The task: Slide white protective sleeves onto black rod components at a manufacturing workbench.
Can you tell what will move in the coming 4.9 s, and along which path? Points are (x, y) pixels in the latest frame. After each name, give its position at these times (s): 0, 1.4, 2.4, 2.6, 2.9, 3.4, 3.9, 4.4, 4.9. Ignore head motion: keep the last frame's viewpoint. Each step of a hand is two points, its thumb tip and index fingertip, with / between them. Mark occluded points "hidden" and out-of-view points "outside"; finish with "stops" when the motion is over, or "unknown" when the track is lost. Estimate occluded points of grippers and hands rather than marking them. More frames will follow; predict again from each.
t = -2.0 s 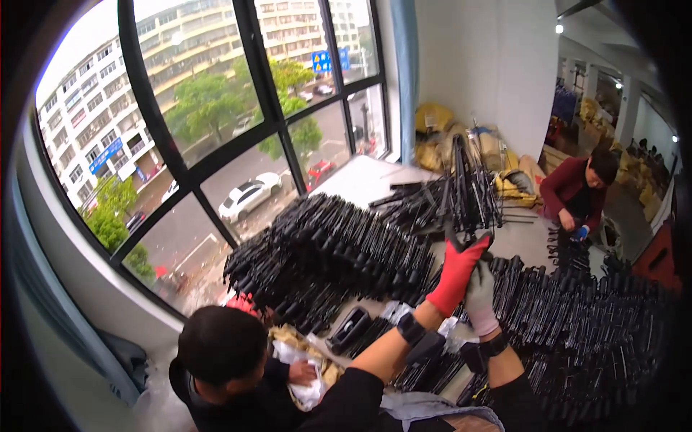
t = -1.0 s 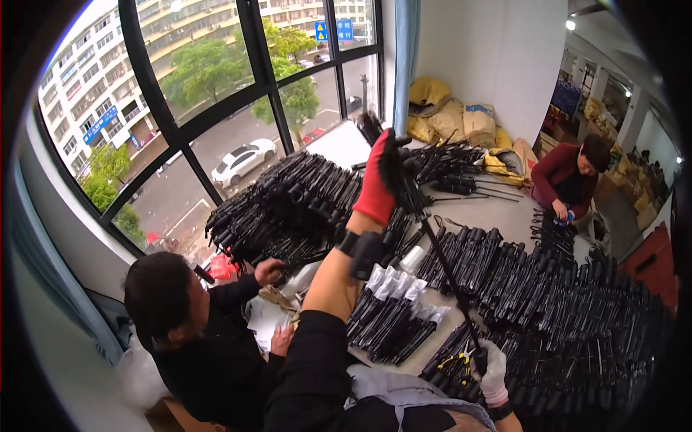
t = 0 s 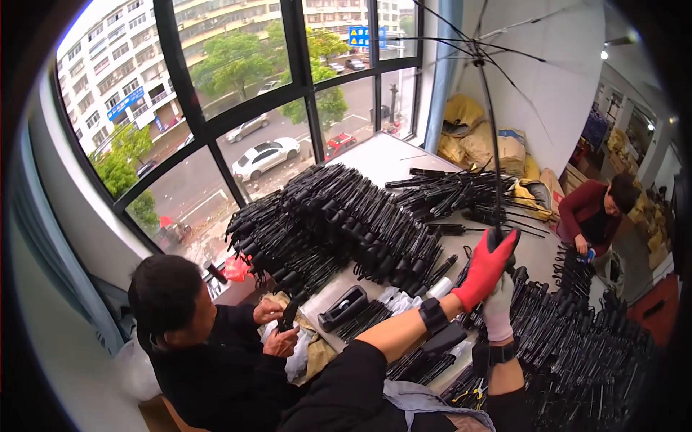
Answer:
black folding umbrella frame: (492, 124) (468, 277) (309, 259) hidden hidden hidden hidden hidden hidden
black folding umbrella frame: hidden hidden hidden hidden hidden hidden hidden (495, 327) (474, 297)
left hand: (512, 235)/(509, 234) (483, 291)/(485, 280) (303, 264)/(307, 247) (312, 258)/(311, 239) (382, 282)/(382, 269) (281, 220)/(281, 218) (283, 191)/(284, 195) (483, 320)/(504, 303) (473, 224)/(486, 221)
right hand: (493, 272)/(485, 267) (521, 305)/(512, 290) (491, 345)/(488, 347) (532, 344)/(537, 345) (536, 330)/(540, 331) (525, 366)/(532, 366) (518, 355)/(529, 359) (513, 330)/(509, 334) (461, 354)/(459, 354)

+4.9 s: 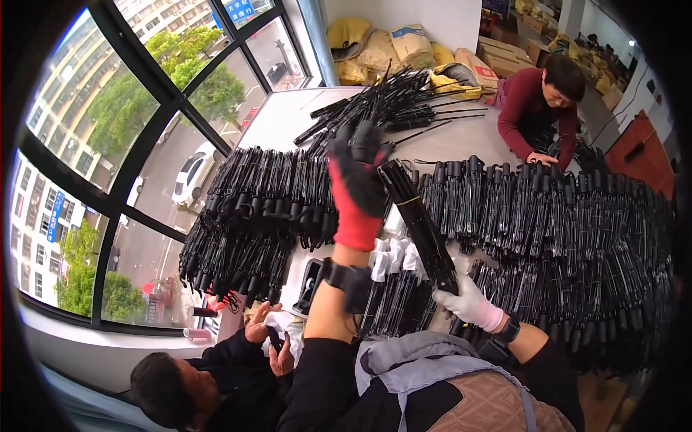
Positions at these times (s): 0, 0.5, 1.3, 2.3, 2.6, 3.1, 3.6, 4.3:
black folding umbrella frame: (418, 227) (399, 236) (398, 272) (410, 181) (405, 164) (410, 101) (428, 93) (352, 185)
left hand: (362, 156)/(381, 142) (415, 231)/(410, 218) (408, 276)/(391, 270) (423, 180)/(417, 173) (429, 174)/(423, 158) (476, 140)/(420, 133) (473, 163)/(450, 153) (278, 117)/(316, 105)
right hand: (434, 296)/(433, 294) (438, 233)/(440, 216) (424, 257)/(426, 258) (463, 235)/(448, 244) (451, 241)/(432, 251) (465, 186)/(467, 161) (480, 185)/(477, 165) (490, 289)/(475, 292)

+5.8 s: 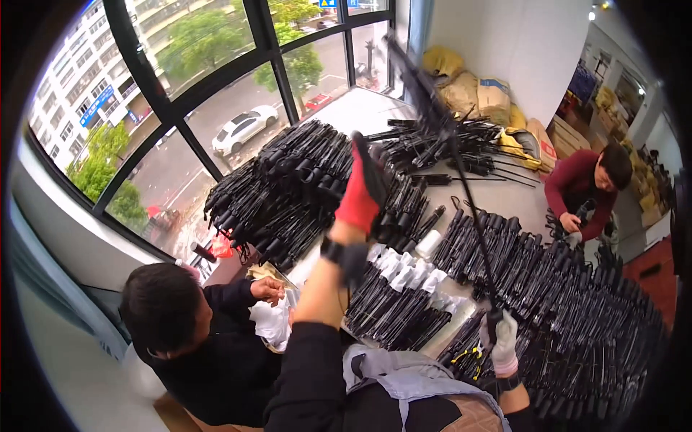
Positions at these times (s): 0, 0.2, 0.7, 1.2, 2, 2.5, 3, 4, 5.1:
black folding umbrella frame: (452, 151) (428, 196) (452, 217) (443, 259) (287, 218) hidden hidden hidden hidden
black folding umbrella frame: hidden hidden hidden hidden hidden (503, 262) (489, 296) (426, 294) (468, 221)
left hand: (356, 140)/(370, 139) (382, 112)/(414, 115) (464, 203)/(468, 192) (445, 276)/(445, 253) (291, 228)/(285, 211) (353, 243)/(348, 225) (489, 297)/(501, 275) (433, 292)/(427, 273) (493, 204)/(502, 213)
right hand: (503, 324)/(486, 315) (486, 350)/(468, 350) (478, 275)/(478, 257) (470, 255)/(470, 223) (483, 302)/(483, 303) (496, 262)/(504, 268) (542, 256)/(534, 253) (453, 288)/(456, 292) (488, 274)/(474, 277)

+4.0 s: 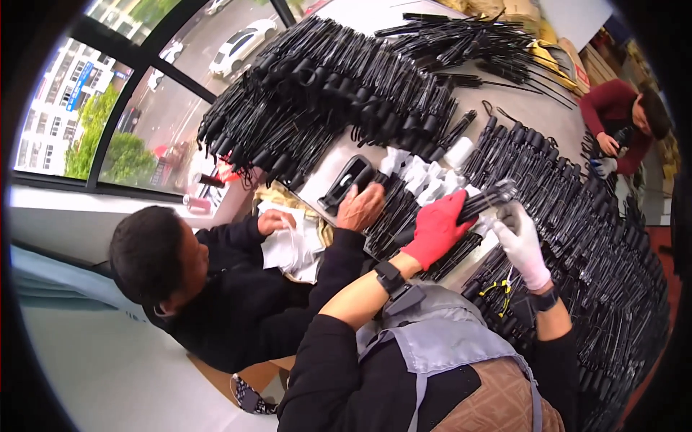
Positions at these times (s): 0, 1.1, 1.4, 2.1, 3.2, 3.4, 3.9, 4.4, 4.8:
black folding umbrella frame: (460, 214) (516, 138) (559, 124) (560, 67) (468, 66) (462, 82) (531, 105) outside (491, 68)
left hand: (472, 220)/(465, 195) (566, 132)/(573, 146) (600, 121)/(595, 125) (591, 147)/(578, 106) outside outside (577, 114)/(568, 121) (576, 137)/(565, 144) (374, 19)/(406, 22)
right hand: (497, 221)/(499, 226) (548, 222)/(528, 218) (554, 198)/(549, 184) (547, 155)/(562, 134) (553, 283)/(537, 275) (537, 264)/(521, 257) (550, 196)/(535, 184) (537, 176)/(532, 160) (552, 280)/(538, 281)

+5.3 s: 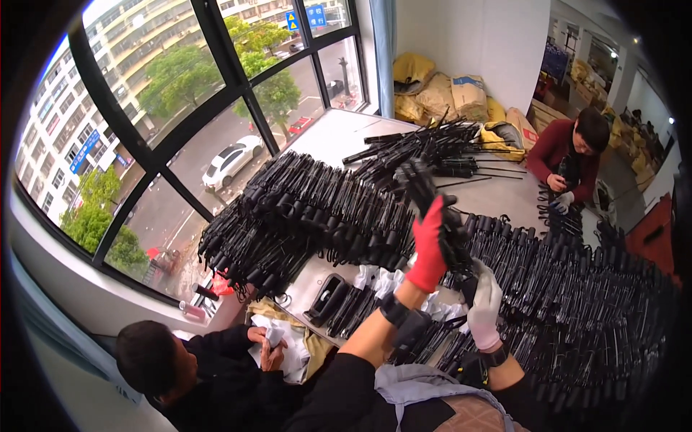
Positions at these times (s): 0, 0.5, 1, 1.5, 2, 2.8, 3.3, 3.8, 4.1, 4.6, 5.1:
black folding umbrella frame: (438, 227) (420, 246) (425, 278) (365, 312) (407, 316) (393, 329) (422, 335) (432, 343) (431, 344) (423, 340) (366, 313)
yellow-handled pliers: (477, 359) (477, 359) (477, 359) (477, 359) (478, 369) (476, 370) (477, 356) (502, 304) (498, 304) (487, 303) (437, 346)
left hand: (428, 196)/(445, 198) (434, 240)/(440, 235) (429, 294)/(428, 275) (376, 296)/(377, 295) (417, 306)/(420, 306) (406, 318)/(412, 324) (433, 343)/(437, 338) (442, 357)/(440, 349) (442, 357)/(441, 348) (436, 350)/(433, 342) (373, 296)/(384, 298)
right hand: (466, 288)/(478, 265) (494, 268)/(484, 255) (450, 268)/(454, 245) (486, 339)/(500, 335) (480, 367)/(481, 367) (469, 371)/(477, 368) (468, 366)/(467, 365) (498, 310)/(501, 303) (497, 311)/(500, 306) (483, 307)/(486, 302) (433, 338)/(441, 336)

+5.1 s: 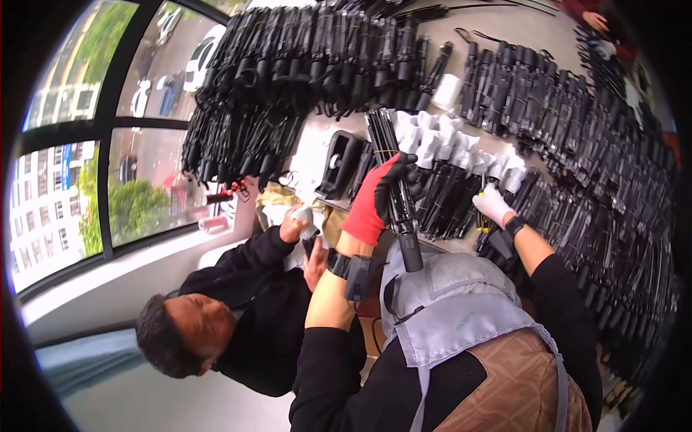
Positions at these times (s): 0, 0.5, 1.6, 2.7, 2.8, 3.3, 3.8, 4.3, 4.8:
black folding umbrella frame: (394, 189) (260, 143) hidden hidden hidden hidden hidden hidden hidden
black folding umbrella frame: hidden hidden (575, 127) (495, 115) (501, 119) (471, 132) (478, 101) (455, 61) outside
yellow-handled pliers: (483, 211) (502, 220) (540, 238) (540, 238) (540, 238) (540, 238) (540, 238) hidden hidden
left hand: (399, 163)/(415, 162) (281, 150)/(278, 147) (482, 232)/(481, 211) (559, 158)/(555, 130) (559, 163)/(556, 130) (495, 167)/(509, 139) (562, 124)/(570, 134) (528, 56)/(572, 73) (499, 3)/(533, 28)
right hand: (477, 197)/(485, 193) (497, 209)/(506, 203) (569, 134)/(574, 137) (572, 179)/(578, 161) (574, 174)/(582, 158) (558, 200)/(551, 200) (573, 229)/(543, 233) (567, 200)/(535, 199) (512, 90)/(501, 80)

